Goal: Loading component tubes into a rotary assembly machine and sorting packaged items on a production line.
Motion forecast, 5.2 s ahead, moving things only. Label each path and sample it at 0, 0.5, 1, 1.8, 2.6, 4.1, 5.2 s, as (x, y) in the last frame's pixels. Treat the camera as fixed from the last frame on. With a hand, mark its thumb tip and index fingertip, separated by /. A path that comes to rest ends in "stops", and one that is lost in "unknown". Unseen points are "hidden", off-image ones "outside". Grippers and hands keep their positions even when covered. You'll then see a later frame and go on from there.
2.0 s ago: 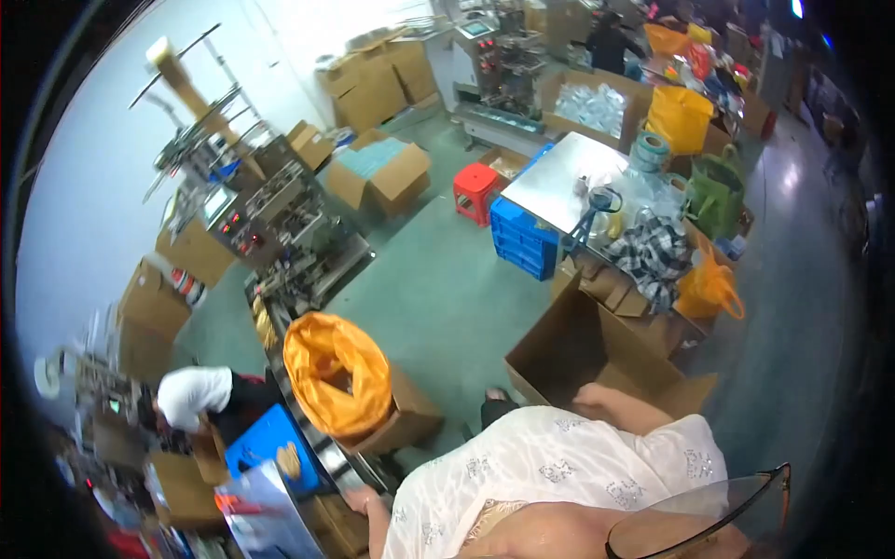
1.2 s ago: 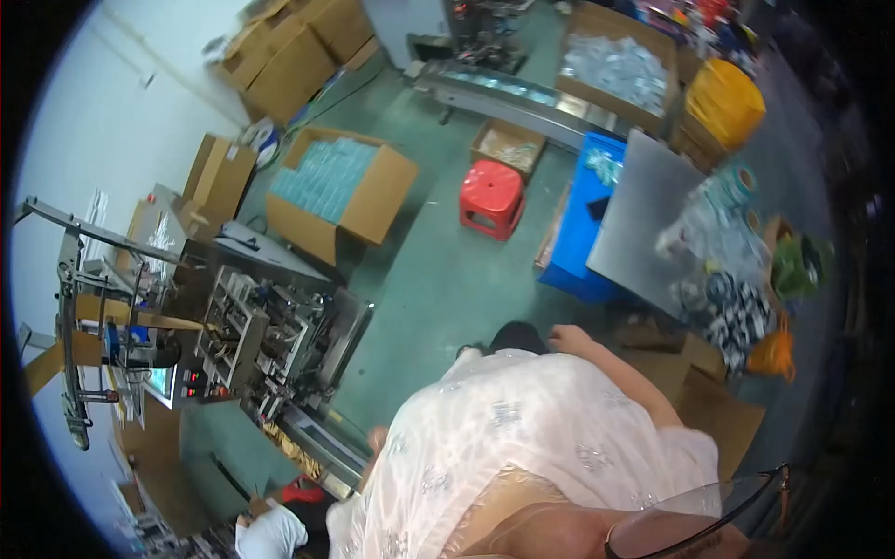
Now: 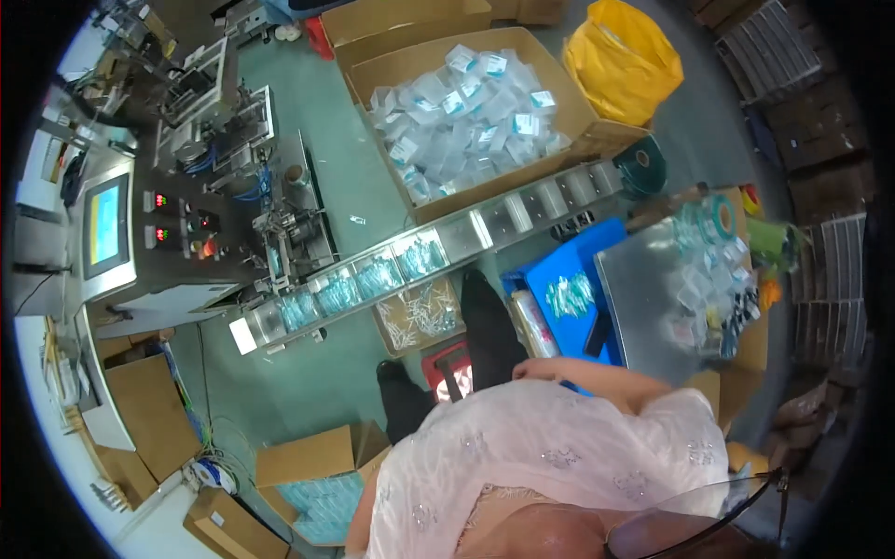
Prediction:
clear hinged plastic case: hidden (470, 165) (425, 303) (340, 388) (385, 371) (365, 407) (371, 413)
bunch of teal wrapped floss picks: (420, 257) (420, 257) (420, 257) (408, 239) (402, 241) (370, 402) (370, 404)
left hand: (394, 465)/(391, 462) (430, 344)/(426, 337) (419, 335)/(400, 312) (354, 391)/(324, 397) (397, 381)/(368, 363) (380, 407)/(347, 411) (370, 413)/(351, 408)
right hand: (515, 378)/(516, 378) (464, 181)/(470, 170) (451, 276)/(435, 274) (402, 246)/(419, 234) (394, 253)/(400, 237) (384, 401)/(367, 394) (383, 416)/(355, 410)

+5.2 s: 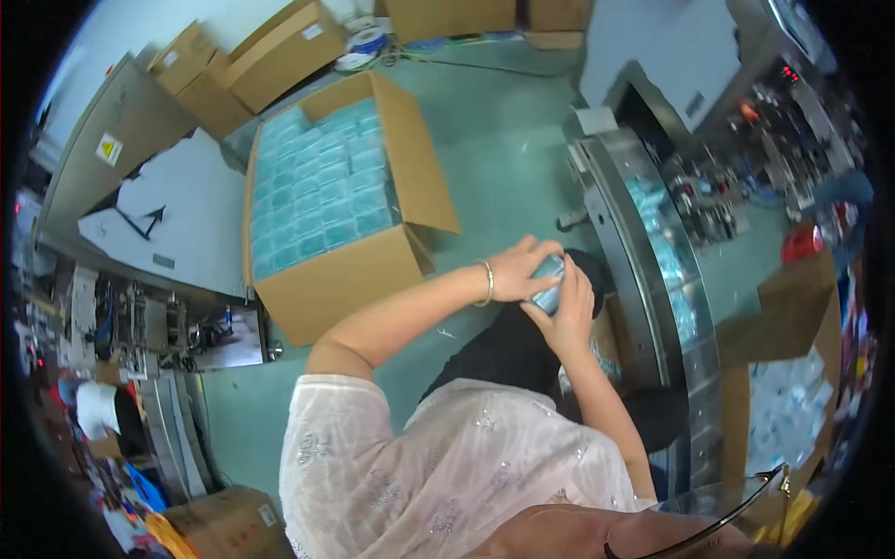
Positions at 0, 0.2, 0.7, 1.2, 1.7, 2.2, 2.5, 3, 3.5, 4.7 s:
clear hinged plastic case: (548, 284) (442, 170) hidden hidden hidden hidden hidden hidden hidden hidden
clear hinged plastic case: hidden hidden hidden (763, 398) (761, 405) (620, 267) (592, 255) (601, 257) (621, 264) (583, 258)
bunch of teal wrapped floss picks: (548, 284) (442, 170) hidden hidden hidden hidden hidden hidden hidden hidden
bunch of teal wrapped floss picks: (685, 310) (685, 310) (685, 310) (685, 310) (685, 310) (672, 303) (665, 299) (667, 289) (640, 262) (576, 265)
left hand: (550, 283)/(555, 250) (440, 180)/(423, 150) (343, 88)/(349, 80) (472, 186)/(477, 179) (607, 268)/(622, 258) (614, 279)/(625, 230) (586, 267)/(586, 220) (594, 273)/(595, 225) (602, 298)/(622, 264) (571, 283)/(564, 212)
right hand: (532, 304)/(569, 259) (536, 310)/(545, 278) (554, 301)/(563, 279) (749, 392)/(754, 394) (761, 423)/(760, 420) (675, 302)/(695, 323) (662, 301)/(665, 320) (665, 272)/(669, 294) (619, 277)/(658, 264) (587, 289)/(616, 260)

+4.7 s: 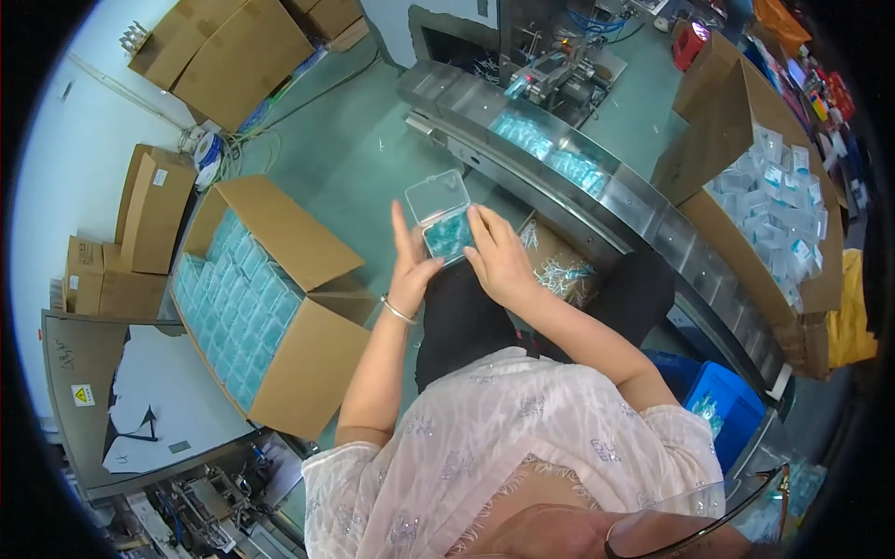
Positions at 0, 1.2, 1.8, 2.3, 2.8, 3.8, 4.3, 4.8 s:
clear hinged plastic case: (446, 229) (292, 222) (187, 275) hidden hidden hidden hidden hidden
clear hinged plastic case: hidden hidden hidden hidden (756, 204) (454, 206) (443, 215) (495, 231)
bunch of teal wrapped floss picks: (447, 238) (294, 221) (188, 277) hidden hidden hidden hidden hidden
bunch of teal wrapped floss picks: (578, 170) (578, 170) (578, 170) (578, 170) (578, 170) (588, 187) (580, 185) (532, 189)
left hand: (451, 258)/(404, 202) (294, 236)/(263, 220) (196, 281)/(197, 273) (234, 224)/(223, 209) (437, 227)/(455, 224) (471, 231)/(440, 189) (459, 242)/(422, 201) (493, 256)/(487, 197)
right hand: (471, 251)/(477, 209) (456, 278)/(441, 251) (432, 302)/(410, 285) (426, 280)/(414, 258) (744, 207)/(747, 206) (589, 186)/(627, 203) (576, 163)/(599, 186) (528, 204)/(541, 172)

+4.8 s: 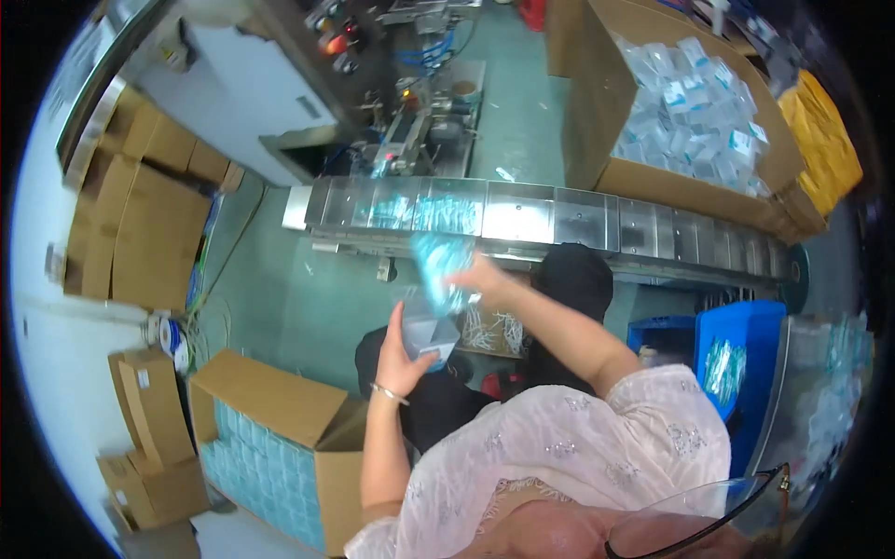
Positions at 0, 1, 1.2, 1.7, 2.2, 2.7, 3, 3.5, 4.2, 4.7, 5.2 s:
clear hinged plastic case: (428, 333) (364, 383) (361, 387) (383, 400) (367, 398) (220, 437) (221, 431) hidden hidden hidden hidden
clear hinged plastic case: hidden hidden hidden hidden hidden hidden hidden hidden hidden (618, 105) (534, 258)
bunch of teal wrapped floss picks: (443, 270) (372, 384) (369, 390) (386, 395) (371, 392) (220, 437) (221, 431) hidden hidden hidden hidden
cardboard carton of teal filled cases: (277, 458) (277, 458) (277, 458) (277, 458) (277, 458) (277, 458) (277, 458) (280, 472) (299, 457) (285, 440) (285, 440)
left hand: (437, 355)/(404, 306) (397, 388)/(327, 368) (382, 404)/(318, 379) (399, 419)/(361, 376) (357, 401)/(330, 382) (224, 437)/(209, 426) (229, 427)/(223, 418) (313, 421)/(309, 419) (372, 490)/(351, 478) (366, 428)/(344, 411) (478, 337)/(452, 287)
right hand: (444, 290)/(441, 252) (396, 409)/(356, 387) (393, 389)/(356, 380) (396, 388)/(358, 339) (394, 404)/(358, 374) (406, 399)/(388, 395) (403, 403)/(387, 397) (404, 392)/(386, 389) (549, 245)/(543, 230) (611, 123)/(622, 104) (580, 258)/(578, 256)

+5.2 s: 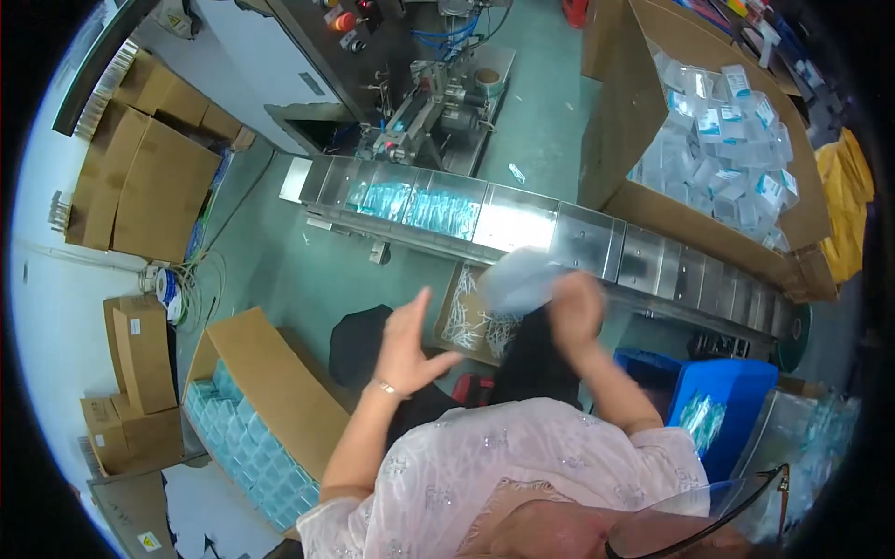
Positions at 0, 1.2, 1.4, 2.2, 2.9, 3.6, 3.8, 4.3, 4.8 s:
clear hinged plastic case: (520, 281) (335, 339) (335, 337) (337, 322) (359, 360) (319, 378) (326, 381) (345, 392) (346, 389)
bunch of teal wrapped floss picks: (442, 212) (438, 201) (435, 209) (434, 186) (342, 377) (301, 411) (311, 412) (331, 416) (334, 408)
left hand: (447, 351)/(427, 297) (352, 357)/(312, 336) (353, 354)/(314, 329) (355, 342)/(317, 311) (374, 378)/(343, 340) (360, 383)/(301, 349) (351, 393)/(293, 367) (370, 419)/(324, 371) (352, 391)/(325, 367)
right hand: (569, 290)/(568, 287) (433, 199)/(465, 190) (431, 203)/(459, 197) (429, 193)/(434, 179) (363, 392)/(364, 339) (341, 414)/(303, 384) (352, 396)/(319, 372) (356, 383)/(325, 334) (362, 405)/(334, 365)

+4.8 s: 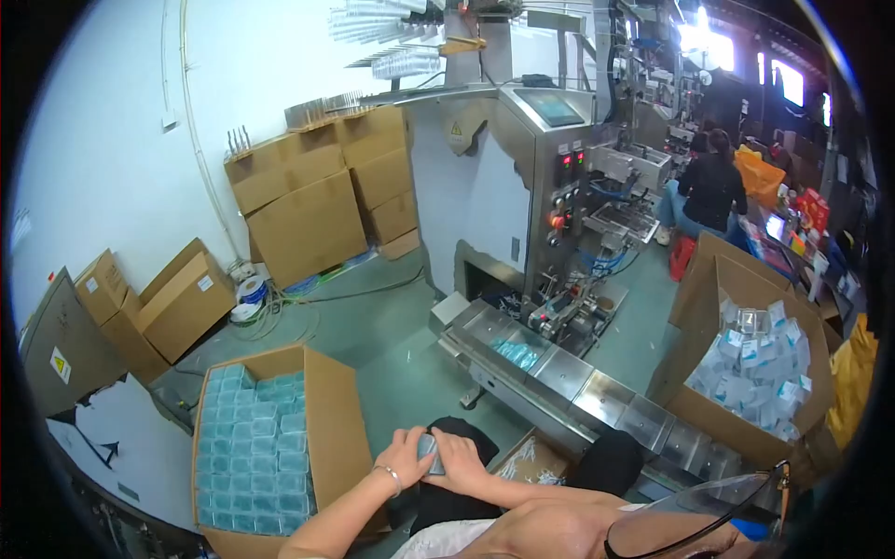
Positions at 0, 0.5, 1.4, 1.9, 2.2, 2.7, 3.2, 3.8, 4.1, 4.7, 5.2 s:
clear hinged plastic case: (431, 453) (262, 384) hidden hidden hidden hidden hidden hidden hidden hidden hidden
bunch of teal wrapped floss picks: (431, 453) (262, 384) hidden hidden hidden hidden hidden hidden hidden hidden hidden
thin metal loading rod: hidden hidden hidden hidden hidden hidden hidden (410, 99) (416, 94) (362, 84) (333, 71)
left hand: (435, 456)/(423, 429) (264, 393)/(246, 370) (302, 372)/(307, 350) (448, 440)/(455, 428) (468, 444)/(474, 430) (469, 437)/(466, 437) (350, 333)/(349, 336) (367, 102)/(372, 96) (384, 119)/(385, 123) (350, 88)/(351, 95) (393, 91)/(392, 94)
right hand: (431, 473)/(440, 427) (449, 473)/(437, 456) (440, 477)/(433, 455) (699, 394)/(709, 382) (717, 377)/(729, 364) (597, 470)/(594, 463) (499, 159)/(500, 151) (456, 107)/(455, 104) (439, 63)/(445, 72) (318, 117)/(319, 106) (296, 84)/(300, 76)

